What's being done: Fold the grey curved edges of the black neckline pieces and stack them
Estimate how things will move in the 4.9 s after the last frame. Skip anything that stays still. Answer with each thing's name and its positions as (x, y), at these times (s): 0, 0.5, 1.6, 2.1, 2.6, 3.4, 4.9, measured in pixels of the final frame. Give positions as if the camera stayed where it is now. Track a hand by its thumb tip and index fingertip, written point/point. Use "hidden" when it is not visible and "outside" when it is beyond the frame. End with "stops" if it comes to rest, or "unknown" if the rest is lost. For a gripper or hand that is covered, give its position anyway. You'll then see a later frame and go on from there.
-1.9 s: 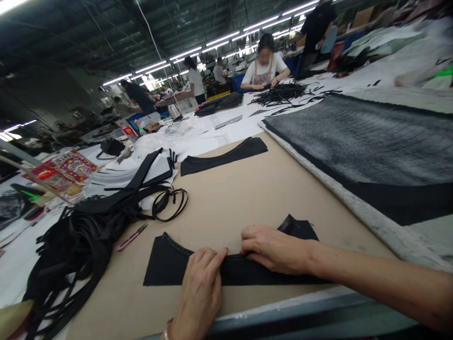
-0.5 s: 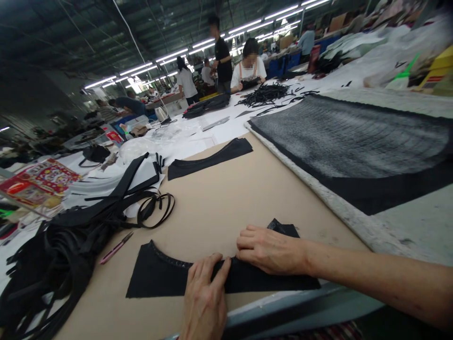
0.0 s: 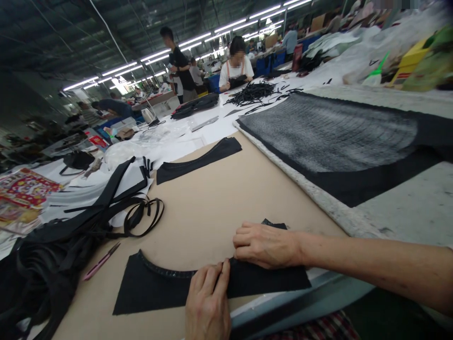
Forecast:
black neckline fabric piece: (219, 281) (213, 287) (212, 289) (209, 289) (206, 289) (208, 286) (210, 286)
left hand: (220, 285)/(230, 261) (207, 291)/(225, 267) (228, 282)/(241, 263) (237, 284)/(249, 259) (240, 269)/(254, 250) (247, 270)/(260, 250) (252, 267)/(271, 243)
right hand: (241, 260)/(246, 261) (243, 268)/(247, 266) (255, 260)/(258, 262) (256, 261)/(257, 262) (263, 256)/(258, 253) (271, 250)/(270, 253) (286, 246)/(276, 235)

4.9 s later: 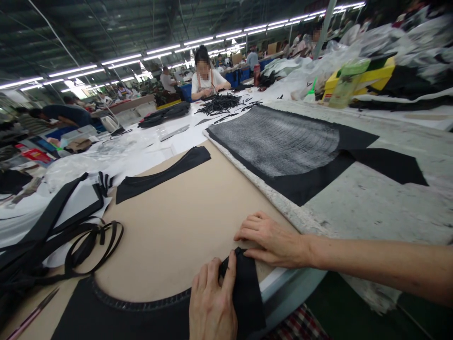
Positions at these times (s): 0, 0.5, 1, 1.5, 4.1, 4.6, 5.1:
black neckline fabric piece: (166, 321) (169, 318) (169, 318) (161, 327) (170, 305) (172, 295) (158, 310)
left hand: (217, 283)/(234, 254) (221, 281)/(235, 250) (226, 280)/(240, 248) (211, 285)/(224, 262) (82, 307)/(76, 302) (89, 298)/(74, 316) outside/(74, 314)
right hand: (246, 254)/(238, 244) (246, 254)/(238, 244) (246, 253)/(239, 244) (248, 241)/(235, 246) unknown

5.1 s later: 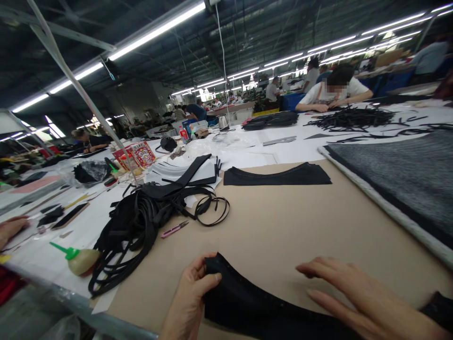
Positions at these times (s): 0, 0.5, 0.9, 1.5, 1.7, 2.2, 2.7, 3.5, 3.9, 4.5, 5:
black neckline fabric piece: (301, 325) outside outside outside outside outside outside outside outside outside outside
left hand: (223, 275)/(218, 256) (215, 288)/(216, 284) (219, 296)/(215, 298) (217, 303)/(216, 308) (216, 305)/(219, 313) (217, 314)/(222, 326) (218, 319)/(222, 330) (214, 329)/(221, 335) (215, 329)/(220, 339) (218, 319)/(211, 329) (219, 325)/(217, 329)
right hand: (320, 286)/(305, 269) (225, 304)/(229, 312) (223, 316)/(227, 315) (224, 298)/(218, 307) (223, 300)/(220, 311) (226, 307)/(223, 322) (231, 305)/(229, 323) (225, 320)/(222, 329) (227, 318)/(223, 326) (231, 296)/(221, 289) (230, 315)/(222, 305)

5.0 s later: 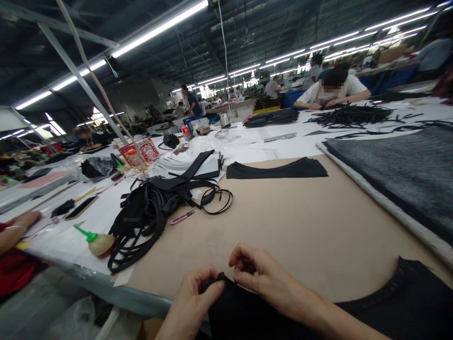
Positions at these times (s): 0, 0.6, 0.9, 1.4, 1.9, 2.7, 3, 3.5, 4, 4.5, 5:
black neckline fabric piece: (319, 325) (320, 328) (324, 329) (325, 333) (327, 339) (328, 339) outside outside outside outside (320, 338)
left hand: (229, 282)/(227, 288) (228, 283)/(226, 287) (225, 283)/(223, 290) (224, 291)/(223, 304) (226, 298)/(220, 308) (223, 298)/(219, 309) (222, 301)/(221, 308) (225, 295)/(225, 312) (224, 294)/(223, 303) (224, 292)/(224, 292) (224, 289)/(223, 291)
right hand: (238, 275)/(231, 268) (238, 281)/(232, 276) (233, 282)/(226, 286) (232, 285)/(230, 296) (233, 289)/(230, 301) (229, 296)/(227, 297) (229, 290)/(228, 299) (232, 291)/(229, 299) (236, 296)/(227, 285) (239, 295)/(226, 288) (230, 286)/(233, 301)

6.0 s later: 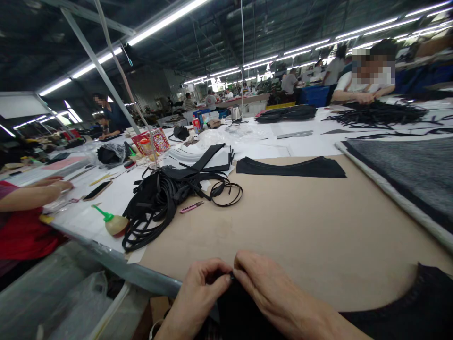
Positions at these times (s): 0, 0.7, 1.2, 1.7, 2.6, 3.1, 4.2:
black neckline fabric piece: (340, 327) (345, 329) (232, 286) (234, 296) (342, 339) outside outside
left hand: (233, 279)/(237, 282) (228, 277)/(238, 282) (232, 276)/(235, 278) (231, 275)/(238, 283) (240, 266)/(239, 283) (241, 270)/(233, 282) (246, 276)/(241, 277)

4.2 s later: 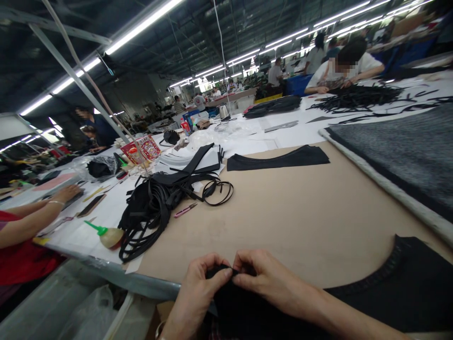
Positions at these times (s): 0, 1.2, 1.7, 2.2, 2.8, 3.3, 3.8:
black neckline fabric piece: (319, 317) (319, 313) (318, 303) (316, 300) (316, 301) stops
left hand: (234, 269)/(231, 270) (229, 254)/(223, 271) (213, 245)/(220, 258) (227, 263)/(222, 263) (231, 259)/(225, 262) (228, 257)/(225, 267) (227, 260)/(224, 270)
right hand: (239, 281)/(240, 281) (231, 264)/(238, 272) (230, 258)/(238, 268) (230, 257)/(236, 268) (233, 262)/(234, 270) (231, 260)/(234, 270) (235, 264)/(234, 271)

